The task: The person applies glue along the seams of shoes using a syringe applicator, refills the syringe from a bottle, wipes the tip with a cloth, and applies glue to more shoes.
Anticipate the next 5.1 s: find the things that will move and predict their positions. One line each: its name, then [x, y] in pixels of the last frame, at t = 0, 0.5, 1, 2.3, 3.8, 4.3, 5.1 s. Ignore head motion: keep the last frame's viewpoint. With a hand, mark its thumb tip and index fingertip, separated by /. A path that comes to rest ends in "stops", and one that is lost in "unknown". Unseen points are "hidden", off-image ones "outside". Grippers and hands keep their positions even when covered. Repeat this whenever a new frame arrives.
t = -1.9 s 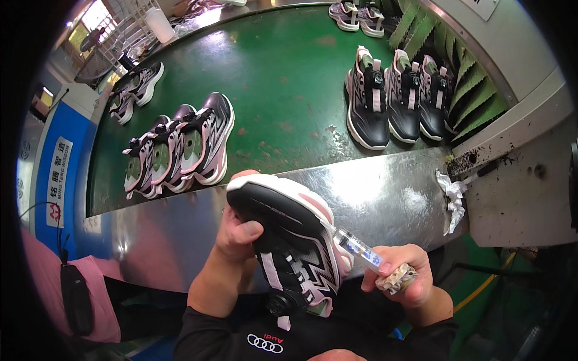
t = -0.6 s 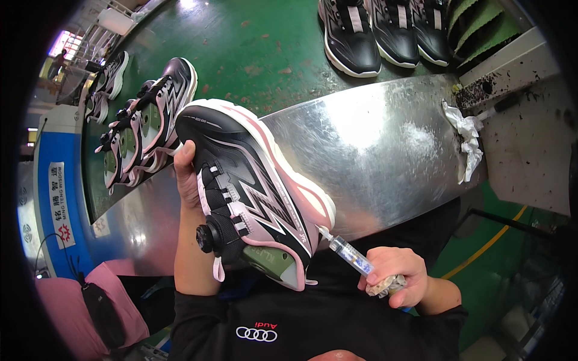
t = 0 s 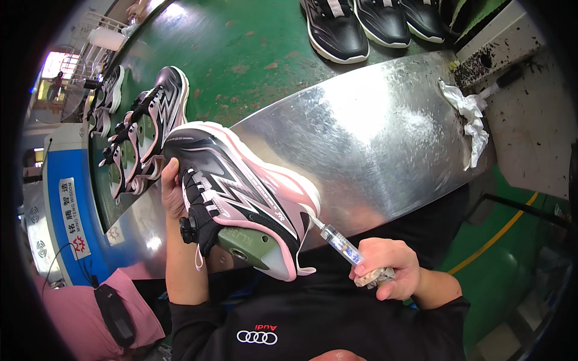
glue syringe: [347, 250] [330, 243] [315, 249] [374, 320] [381, 292] [367, 302] [370, 153]
black and pink sneaker: [239, 199] [238, 207] [240, 221] [269, 225] [280, 207] [292, 220] [247, 72]
left hand: [172, 159]/[198, 135] [171, 204]/[180, 185] [187, 253]/[189, 242] [303, 287]/[329, 264] [333, 242]/[366, 213] [290, 217]/[333, 211] [218, 134]/[230, 113]
right hand: [377, 303]/[356, 272] [345, 297]/[333, 265] [330, 306]/[320, 273] outside/[370, 351] [359, 318]/[362, 316] [353, 335]/[362, 327] [349, 202]/[356, 173]

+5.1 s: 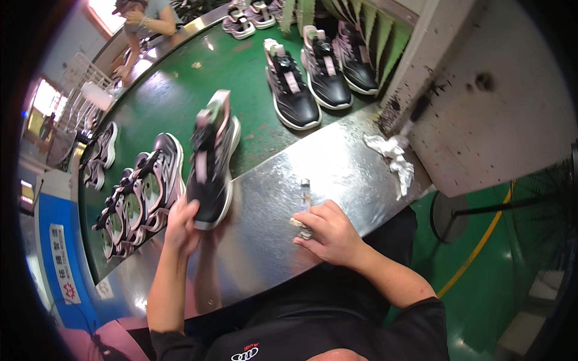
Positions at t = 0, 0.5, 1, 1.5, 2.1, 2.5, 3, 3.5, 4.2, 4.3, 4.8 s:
glue syringe: [305, 204] [297, 192] [305, 195] [312, 197] [354, 193] [328, 210] [235, 255] [223, 254] [247, 251] [251, 248] [269, 250]
black and pink sneaker: [212, 162] [267, 102] stops
black and pink sneaker: [163, 176] [163, 176] [163, 176] [182, 193] [224, 224] [211, 243] [207, 263] [204, 267] [197, 259] [192, 256] [195, 242]
left hand: [197, 203]/[203, 187] [239, 127]/[245, 127] [177, 200]/[169, 187] [175, 214]/[157, 187] [194, 184]/[200, 185] [193, 221]/[192, 186] [214, 260]/[196, 219] [220, 269]/[196, 226] [200, 254]/[189, 212] [191, 248]/[190, 208] [178, 229]/[196, 197]
right hand: [297, 242]/[296, 220] [286, 229]/[290, 209] [286, 230]/[285, 211] [306, 230]/[306, 208] [353, 215]/[354, 192] [345, 257]/[337, 212] [312, 300]/[252, 268] [279, 293]/[239, 263] [294, 286]/[262, 259] [296, 280]/[266, 255] [305, 275]/[282, 260]

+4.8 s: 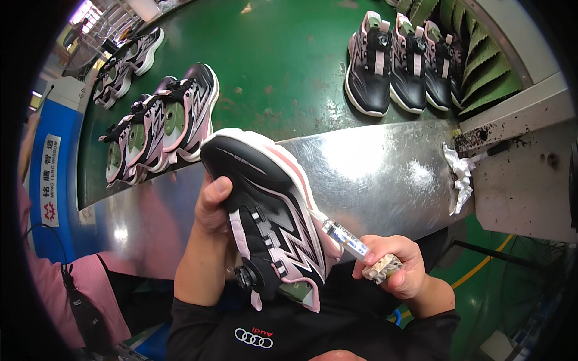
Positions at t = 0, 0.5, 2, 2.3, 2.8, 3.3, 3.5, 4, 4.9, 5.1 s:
glue syringe: [352, 245] [354, 275] [327, 271] [330, 273] [337, 297] [390, 328] [402, 325] [395, 317] [386, 310] [422, 274]
black and pink sneaker: [269, 215] [278, 213] [242, 238] [264, 252] [279, 247] [304, 248] [322, 251] [341, 245] [327, 233] [319, 248]
left hand: [229, 183]/[262, 144] [216, 162]/[256, 136] [182, 248]/[181, 237] [214, 294]/[221, 263] [262, 312]/[281, 273] [317, 305]/[340, 281] [337, 294]/[355, 266] [353, 273]/[366, 236] [353, 264]/[372, 246] [321, 291]/[342, 265]
right hand: [397, 285]/[363, 260] [385, 318]/[363, 295] [335, 315]/[332, 293] [337, 321]/[331, 295] [346, 343]/[340, 320] outside/[388, 353] outside/[397, 353] [371, 358]/[384, 342] [365, 332]/[373, 330] [385, 306]/[403, 294]

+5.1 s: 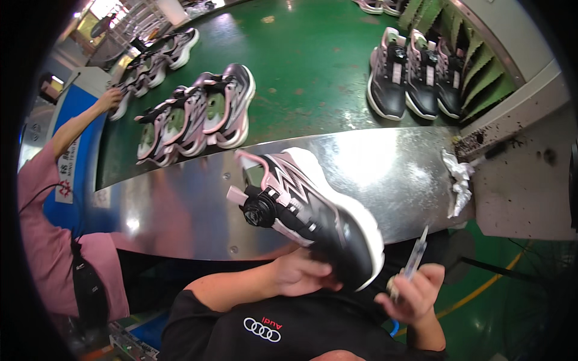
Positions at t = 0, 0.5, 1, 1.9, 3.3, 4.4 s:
glue syringe: [413, 264] [394, 186] [391, 191] [392, 192] [413, 200] [322, 210]
black and pink sneaker: [309, 215] [317, 134] [354, 73] stops
black and pink sneaker: [228, 106] [228, 106] [228, 106] [228, 102] [258, 188] [249, 213]
left hand: [315, 270]/[337, 249] [272, 186]/[279, 161] [333, 111]/[324, 101] [238, 127]/[214, 96] [252, 155]/[261, 121] [262, 218]/[260, 154]
right hand: [376, 295]/[393, 281] [372, 223]/[384, 200] [372, 224]/[383, 201] [372, 225]/[383, 202] [418, 243]/[416, 207] [419, 264]/[350, 230]

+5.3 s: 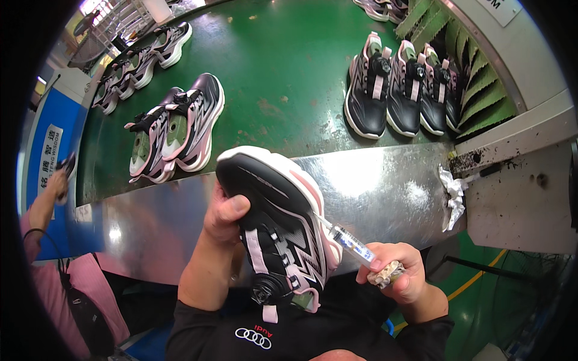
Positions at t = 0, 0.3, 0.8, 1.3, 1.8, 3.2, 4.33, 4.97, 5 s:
glue syringe: [358, 249] [352, 263] [352, 285] [351, 282] [337, 271] [327, 291] [397, 323] [383, 310] [383, 310]
black and pink sneaker: [280, 226] [274, 220] [272, 220] [258, 227] [233, 237] [272, 248] [331, 251] [334, 237] [334, 237]
left hand: [245, 201]/[282, 173] [233, 182]/[258, 148] [223, 163]/[253, 145] [213, 166]/[236, 152] [175, 216]/[185, 201] [247, 318]/[252, 276] [350, 289]/[363, 246] [351, 269]/[371, 253] [352, 269]/[371, 253]
right hand: [402, 289]/[369, 267] [388, 302]/[362, 281] [380, 324]/[363, 305] [372, 319]/[360, 300] [350, 314]/[342, 292] [334, 335]/[333, 312] outside/[390, 347] [363, 335]/[373, 327] [363, 334]/[372, 327]

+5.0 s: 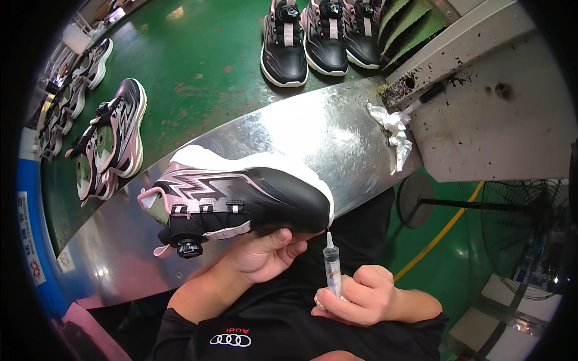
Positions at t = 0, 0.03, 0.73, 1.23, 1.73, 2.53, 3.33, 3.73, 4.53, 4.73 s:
glue syringe: [333, 271] [334, 271] [352, 242] [275, 193] [247, 177] [313, 154] [313, 155] [308, 155] [351, 177] [349, 182]
black and pink sneaker: [237, 199] [236, 199] [213, 226] [185, 220] [181, 215] [160, 172] [255, 43] stops
black and pink sneaker: [121, 128] [121, 128] [121, 128] [121, 128] [121, 128] [121, 128] [121, 128] [129, 120] [197, 190] [202, 187]
left hand: [279, 231]/[301, 209] [279, 231]/[301, 209] [236, 282]/[253, 251] [139, 280]/[104, 236] [180, 261]/[138, 221] [145, 183]/[120, 153] [170, 156]/[162, 143] [140, 140]/[116, 120] [152, 145]/[158, 138] [184, 131]/[181, 125]
right hand: [321, 302]/[324, 292] [320, 301]/[323, 292] [329, 282]/[339, 262] [267, 246]/[270, 211] [238, 228]/[237, 194] [287, 201]/[299, 168] [294, 194]/[303, 167] [292, 194]/[300, 168] [342, 203]/[347, 175] [345, 205]/[347, 181]

